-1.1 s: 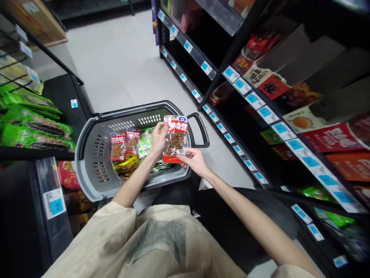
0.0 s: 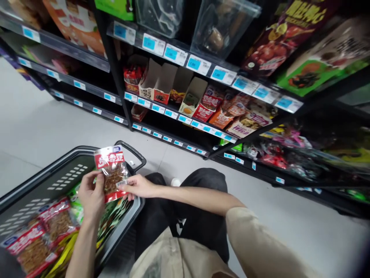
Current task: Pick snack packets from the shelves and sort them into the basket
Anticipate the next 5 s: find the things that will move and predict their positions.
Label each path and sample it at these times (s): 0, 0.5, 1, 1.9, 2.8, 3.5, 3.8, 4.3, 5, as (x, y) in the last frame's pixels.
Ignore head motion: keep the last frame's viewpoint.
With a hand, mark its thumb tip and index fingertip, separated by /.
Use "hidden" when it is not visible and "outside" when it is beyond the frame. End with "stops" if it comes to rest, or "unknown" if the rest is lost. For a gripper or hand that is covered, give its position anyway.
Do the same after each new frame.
red snack packet: (112, 173) (137, 165) (184, 148) (201, 153) (194, 158) (197, 160) (197, 161) (197, 163) (228, 142)
left hand: (102, 173)/(100, 172) (128, 178)/(132, 170) (146, 189)/(152, 184) (154, 175)/(157, 174) (190, 159)/(182, 167) (192, 162)/(183, 170) (190, 163)/(184, 171) (196, 164)/(189, 169) (210, 114)/(207, 111)
right hand: (115, 188)/(122, 194) (135, 181)/(141, 182) (178, 162)/(174, 160) (200, 169)/(201, 161) (201, 163)/(195, 168) (206, 155)/(198, 158) (205, 155)/(198, 160) (201, 167)/(202, 165) (229, 147)/(230, 144)

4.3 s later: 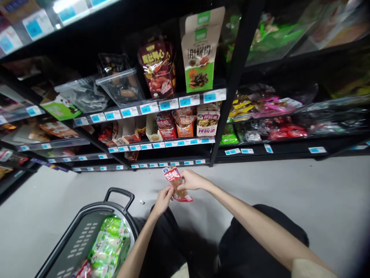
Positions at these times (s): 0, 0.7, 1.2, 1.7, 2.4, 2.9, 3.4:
red snack packet: (176, 185) (198, 150) (190, 131) (171, 118) (164, 123) (164, 125) hidden
left hand: (174, 186)/(174, 193) (172, 133)/(170, 131) (172, 135)/(172, 134) (170, 136)/(171, 133) (161, 142)/(163, 139) (153, 171)/(156, 171) (99, 217)/(102, 216)
right hand: (179, 188)/(180, 185) (200, 155)/(201, 150) (187, 131)/(186, 128) (171, 124)/(170, 122) (166, 126)/(166, 123) (166, 130)/(166, 121) (135, 236)/(121, 232)

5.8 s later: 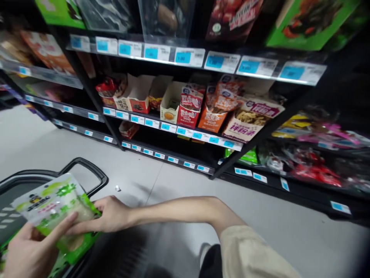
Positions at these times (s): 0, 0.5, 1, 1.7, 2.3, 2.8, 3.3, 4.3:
green and white panda snack packet: (61, 216) (72, 223) (65, 225) (67, 217) (70, 216) (69, 218) (67, 217) (75, 223)
right hand: (65, 244)/(94, 225) (68, 238)/(89, 228) (62, 242)/(86, 229) (60, 243)/(77, 230) (64, 240)/(78, 229) (64, 241)/(80, 230) (72, 221)/(86, 220) (73, 211)/(92, 206)

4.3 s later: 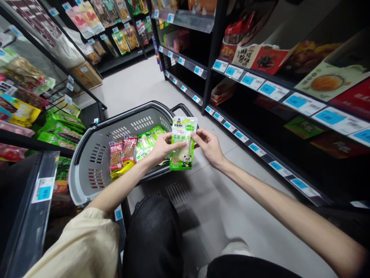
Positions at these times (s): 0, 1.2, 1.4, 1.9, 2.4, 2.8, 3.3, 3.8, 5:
green and white panda snack packet: (183, 144) (184, 147) (183, 147) (179, 137) (183, 141) (186, 147) (186, 147) (194, 156) (207, 158)
left hand: (187, 145)/(185, 137) (189, 150)/(187, 140) (188, 149)/(187, 139) (182, 138)/(179, 132) (185, 141)/(183, 135) (187, 144)/(186, 143) (187, 144)/(182, 149) (194, 151)/(190, 160) unknown
right hand: (189, 136)/(192, 140) (188, 139)/(191, 140) (186, 142)/(190, 142) (182, 151)/(184, 144) (187, 144)/(188, 146) (191, 134)/(192, 140) (186, 130)/(189, 133) (197, 146)/(201, 150) (212, 156)/(214, 160)

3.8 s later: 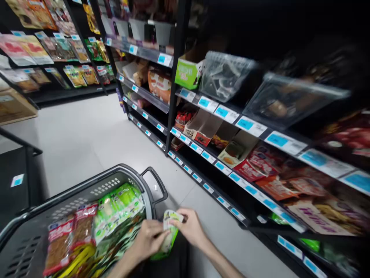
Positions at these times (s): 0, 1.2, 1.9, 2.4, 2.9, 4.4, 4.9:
green and white panda snack packet: (168, 234) (178, 230) (173, 247) (183, 232) (192, 187) (186, 53) hidden
right hand: (169, 221)/(172, 223) (182, 230)/(184, 229) (182, 261)/(180, 242) (205, 241)/(197, 239) (216, 240)/(207, 238) unknown

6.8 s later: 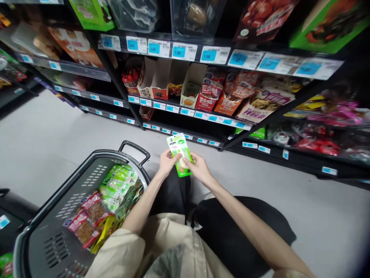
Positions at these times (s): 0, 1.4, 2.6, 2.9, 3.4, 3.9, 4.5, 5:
left hand: (180, 154)/(177, 150) (186, 156)/(184, 154) (185, 155)/(184, 154) (185, 156)/(183, 156) (185, 154)/(183, 153) stops
right hand: (181, 158)/(181, 156) (189, 151)/(191, 153) (189, 155)/(190, 155) (188, 156)/(190, 156) stops

